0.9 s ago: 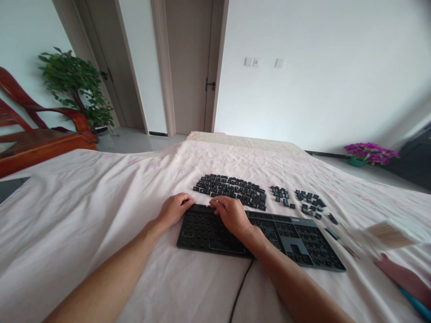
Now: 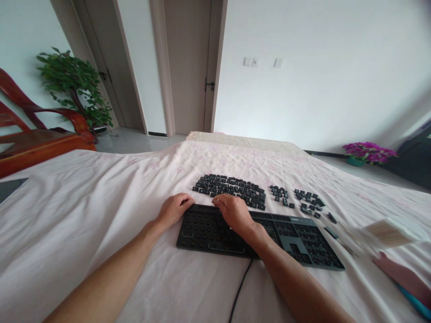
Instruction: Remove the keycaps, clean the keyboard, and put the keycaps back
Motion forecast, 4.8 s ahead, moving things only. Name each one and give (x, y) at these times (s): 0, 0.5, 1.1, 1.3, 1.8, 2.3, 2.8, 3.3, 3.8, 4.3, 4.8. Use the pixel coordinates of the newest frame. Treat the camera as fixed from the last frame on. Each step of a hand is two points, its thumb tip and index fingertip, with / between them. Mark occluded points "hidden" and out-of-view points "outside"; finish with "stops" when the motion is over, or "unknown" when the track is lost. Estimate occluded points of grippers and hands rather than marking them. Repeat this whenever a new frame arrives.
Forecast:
white-tipped cotton swab: (215, 205) (220, 205) (228, 202) (229, 205) (229, 207) (231, 207) (234, 209) (237, 212) (238, 210) (243, 209) (243, 212)
right hand: (216, 200)/(212, 204) (225, 200)/(221, 205) (232, 197)/(228, 204) (233, 198)/(229, 205) (234, 201)/(230, 208) (235, 202)/(232, 209) (239, 204)/(234, 210) (242, 206)/(240, 215) (244, 204)/(241, 211) (248, 203)/(244, 210) (249, 206)/(245, 214)

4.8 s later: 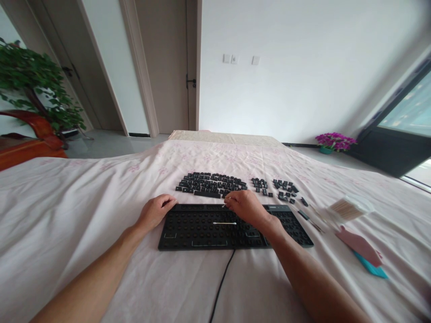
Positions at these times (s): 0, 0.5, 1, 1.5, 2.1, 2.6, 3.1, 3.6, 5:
white-tipped cotton swab: (224, 205) (225, 205) (231, 204) (234, 200) (238, 203) (237, 204) (243, 203) (243, 206) (250, 206)
right hand: (229, 199)/(226, 207) (229, 199)/(226, 207) (234, 197)/(229, 203) (237, 194)/(234, 201) (242, 196)/(238, 203) (241, 197)/(238, 204) (248, 196)/(243, 202) (249, 200)/(243, 206) (256, 202)/(250, 207)

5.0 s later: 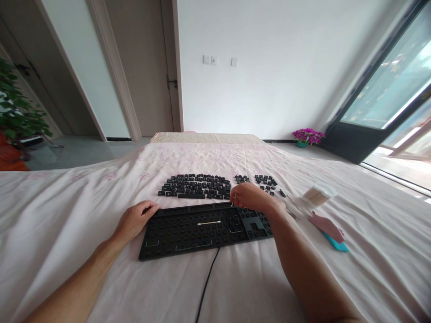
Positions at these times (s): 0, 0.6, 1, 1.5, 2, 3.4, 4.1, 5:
white-tipped cotton swab: (232, 203) (241, 199) (240, 200) (243, 202) (243, 200) (248, 201) (244, 204) (245, 204)
right hand: (238, 198)/(232, 203) (246, 194)/(240, 198) (241, 197)/(239, 202) (245, 198)/(244, 203) (246, 195)/(245, 202) (250, 195)/(251, 202) (246, 196)/(249, 204) (247, 197)/(251, 205)

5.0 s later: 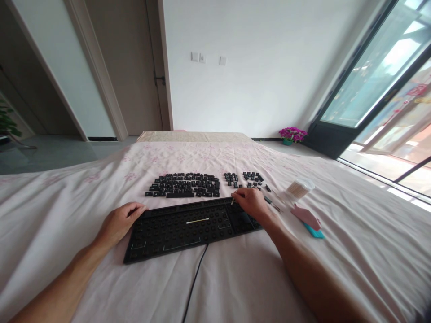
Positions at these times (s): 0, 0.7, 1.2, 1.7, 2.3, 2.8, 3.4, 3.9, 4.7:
white-tipped cotton swab: (233, 200) (238, 201) (239, 204) (240, 204) (240, 207) (239, 204) (233, 206) (239, 204) (241, 202)
white-tipped cotton swab: (197, 221) (197, 221) (197, 221) (197, 221) (198, 221) (197, 219) (129, 195) (136, 196) (136, 196)
left hand: (145, 208)/(145, 210) (144, 208)/(145, 210) (145, 208)/(145, 209) (171, 212)/(172, 213) (190, 222)/(191, 225) (189, 218)/(189, 222) (126, 202)/(125, 200) (140, 210)/(139, 213) (139, 210)/(138, 213)
right hand: (234, 193)/(238, 201) (241, 194)/(243, 202) (242, 197)/(245, 204) (243, 196)/(246, 204) (242, 199)/(244, 206) (243, 197)/(245, 205) (237, 201)/(235, 208) (242, 200)/(240, 208) (244, 196)/(242, 204)

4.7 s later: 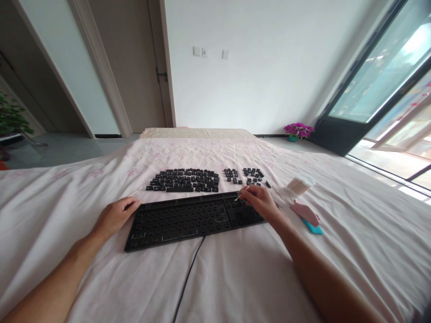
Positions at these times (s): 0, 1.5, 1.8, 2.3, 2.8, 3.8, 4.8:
white-tipped cotton swab: (239, 196) (220, 208) (221, 209) (210, 213) (194, 215) (176, 217) (178, 217)
right hand: (241, 191)/(240, 199) (228, 205)/(223, 207) (229, 206)/(226, 208) (217, 207)/(216, 212) (201, 209)/(201, 213) (183, 214)/(182, 218) (184, 210)/(184, 217)

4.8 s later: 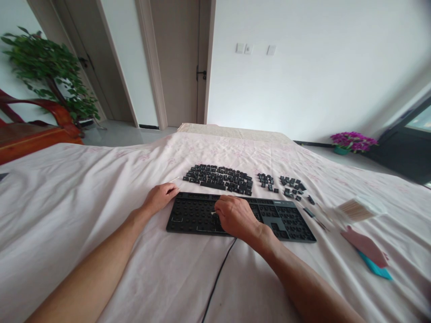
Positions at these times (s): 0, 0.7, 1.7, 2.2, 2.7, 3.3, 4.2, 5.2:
white-tipped cotton swab: (214, 213) (207, 212) (199, 206) (195, 210) (184, 210) (181, 210) (178, 215) (190, 215)
right hand: (221, 208)/(220, 215) (214, 207)/(214, 214) (204, 205)/(206, 209) (205, 210)/(200, 213) (192, 210)/(193, 215) (191, 209)/(191, 214) (188, 215)/(188, 221) (199, 215)/(200, 222)

